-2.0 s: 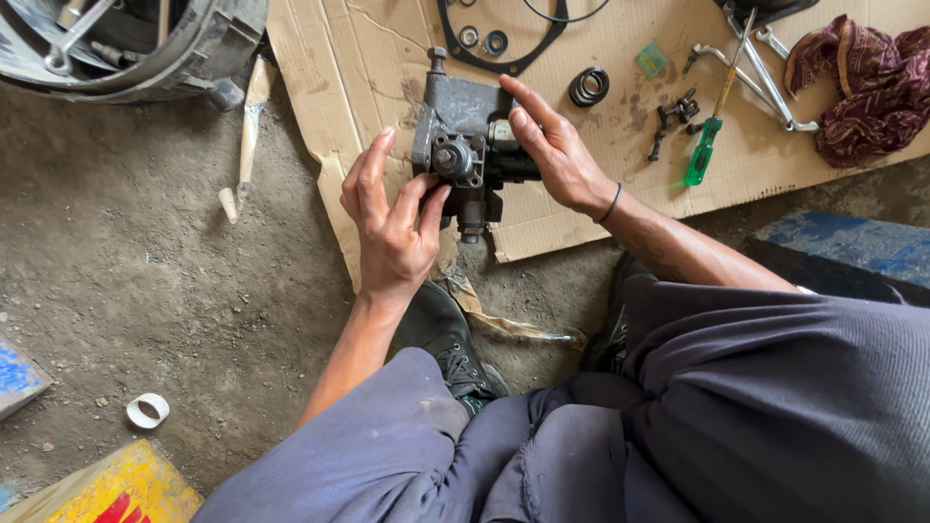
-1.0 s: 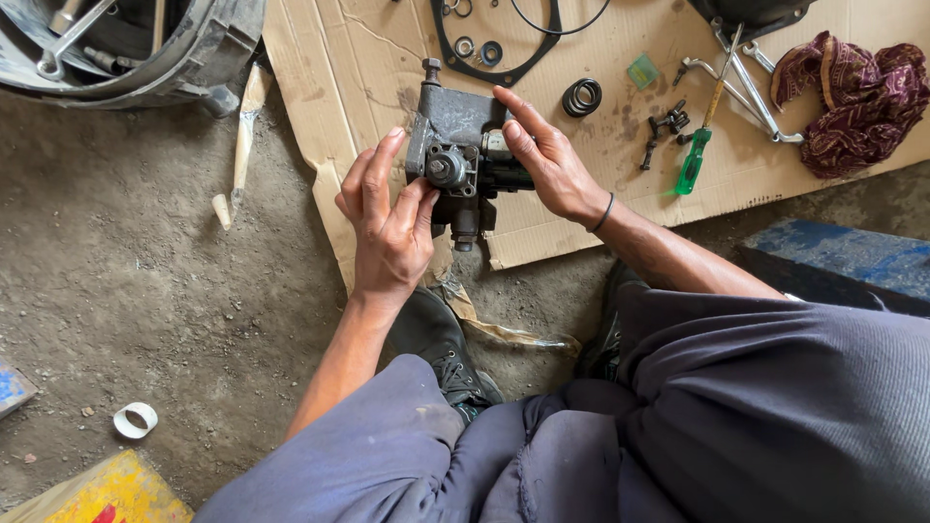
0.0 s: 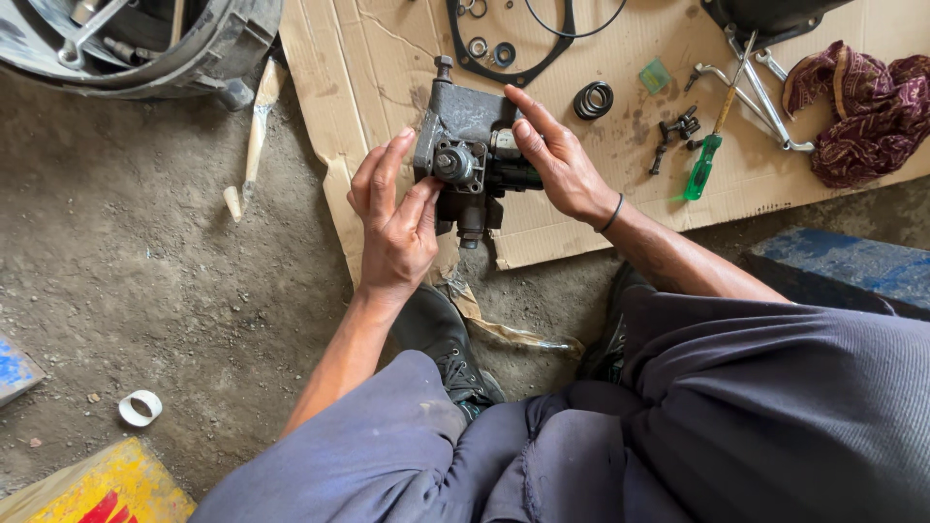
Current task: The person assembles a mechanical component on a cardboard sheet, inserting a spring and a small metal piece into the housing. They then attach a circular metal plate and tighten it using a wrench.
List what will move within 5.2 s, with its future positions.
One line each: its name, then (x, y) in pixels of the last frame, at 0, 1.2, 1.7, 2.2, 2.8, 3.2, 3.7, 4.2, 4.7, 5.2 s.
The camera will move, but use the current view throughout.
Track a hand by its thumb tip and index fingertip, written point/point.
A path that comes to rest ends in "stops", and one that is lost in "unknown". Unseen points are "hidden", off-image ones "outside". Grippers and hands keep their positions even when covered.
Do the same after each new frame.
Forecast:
grey metal valve housing: (466, 155) (467, 179) (433, 146) (451, 154) (453, 151) (458, 153) (467, 152) (466, 152) (467, 135) (465, 136)
small dark bolt: hidden hidden hidden hidden hidden hidden (607, 119) (463, 142) (467, 134) (460, 137)
left hand: (437, 190)/(438, 181) (459, 144)/(433, 100) (393, 115)/(395, 141) (423, 123)/(407, 132) (420, 121)/(402, 140) (426, 123)/(411, 131) (432, 122)/(413, 134) (448, 124)/(388, 94) (457, 113)/(401, 98) (456, 116)/(394, 95)
right hand: (519, 126)/(509, 87) (424, 78)/(426, 31) (488, 174)/(487, 162) (486, 192)/(491, 179) (583, 149)/(568, 139) (706, 75)/(717, 70) (629, 83)/(618, 87) (483, 145)/(472, 136) (498, 139)/(488, 133) (484, 144)/(475, 134)

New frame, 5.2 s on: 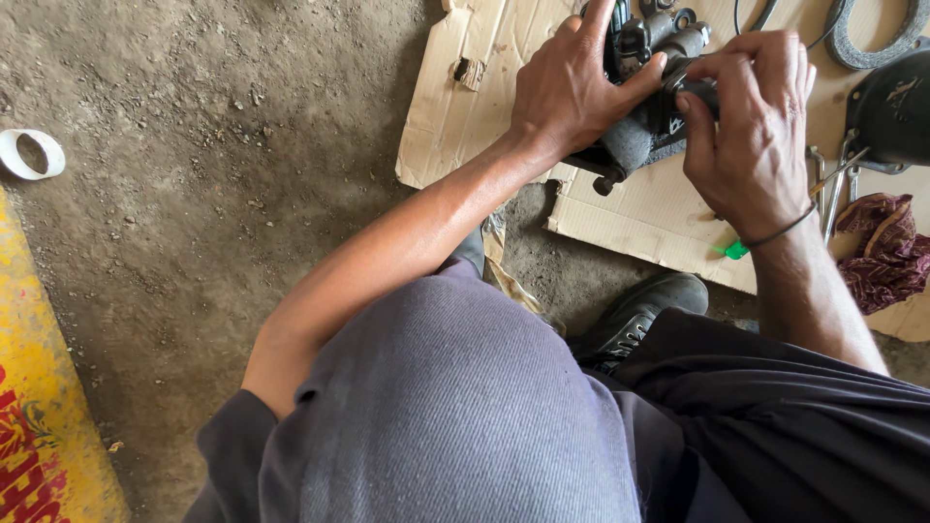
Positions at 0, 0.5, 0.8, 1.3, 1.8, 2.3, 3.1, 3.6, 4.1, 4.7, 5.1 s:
grey metal valve housing: (647, 90) (649, 95) (648, 96) (650, 99) (652, 105) (648, 102) (661, 108) (644, 107) (638, 102) (646, 107) (650, 111)
small dark bolt: (676, 89) (672, 92) (675, 94) (678, 92) (678, 97) (676, 93) (705, 89) (710, 115) (699, 88) hidden hidden
left hand: (661, 65)/outside (664, 69)/outside (661, 67)/outside (665, 70)/outside (668, 73)/outside (667, 72)/outside (667, 77)/outside (639, 66)/outside (637, 58)/outside (575, 82)/(559, 12) (564, 121)/(548, 58)
right hand: (693, 112)/(699, 96) (691, 111)/(701, 100) (688, 109)/(698, 100) (678, 106)/(696, 103) (689, 115)/(701, 108) (685, 111)/(695, 105) (723, 105)/(737, 85) (730, 119)/(740, 107) (710, 104)/(714, 90) (497, 101)/(494, 85) unknown

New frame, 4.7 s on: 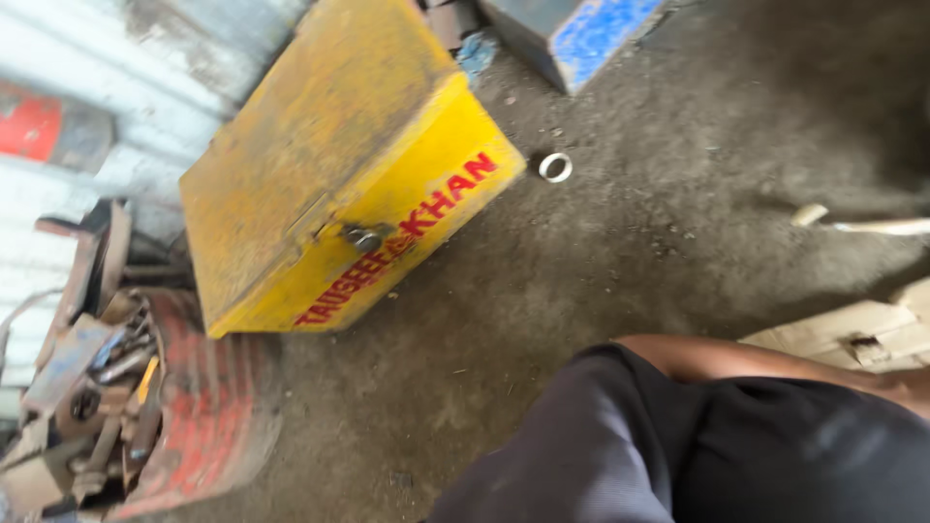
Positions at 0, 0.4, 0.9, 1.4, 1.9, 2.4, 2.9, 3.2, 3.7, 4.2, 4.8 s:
left hand: (898, 351)/(923, 295) (860, 372)/(883, 318) outside outside outside outside outside outside outside stops

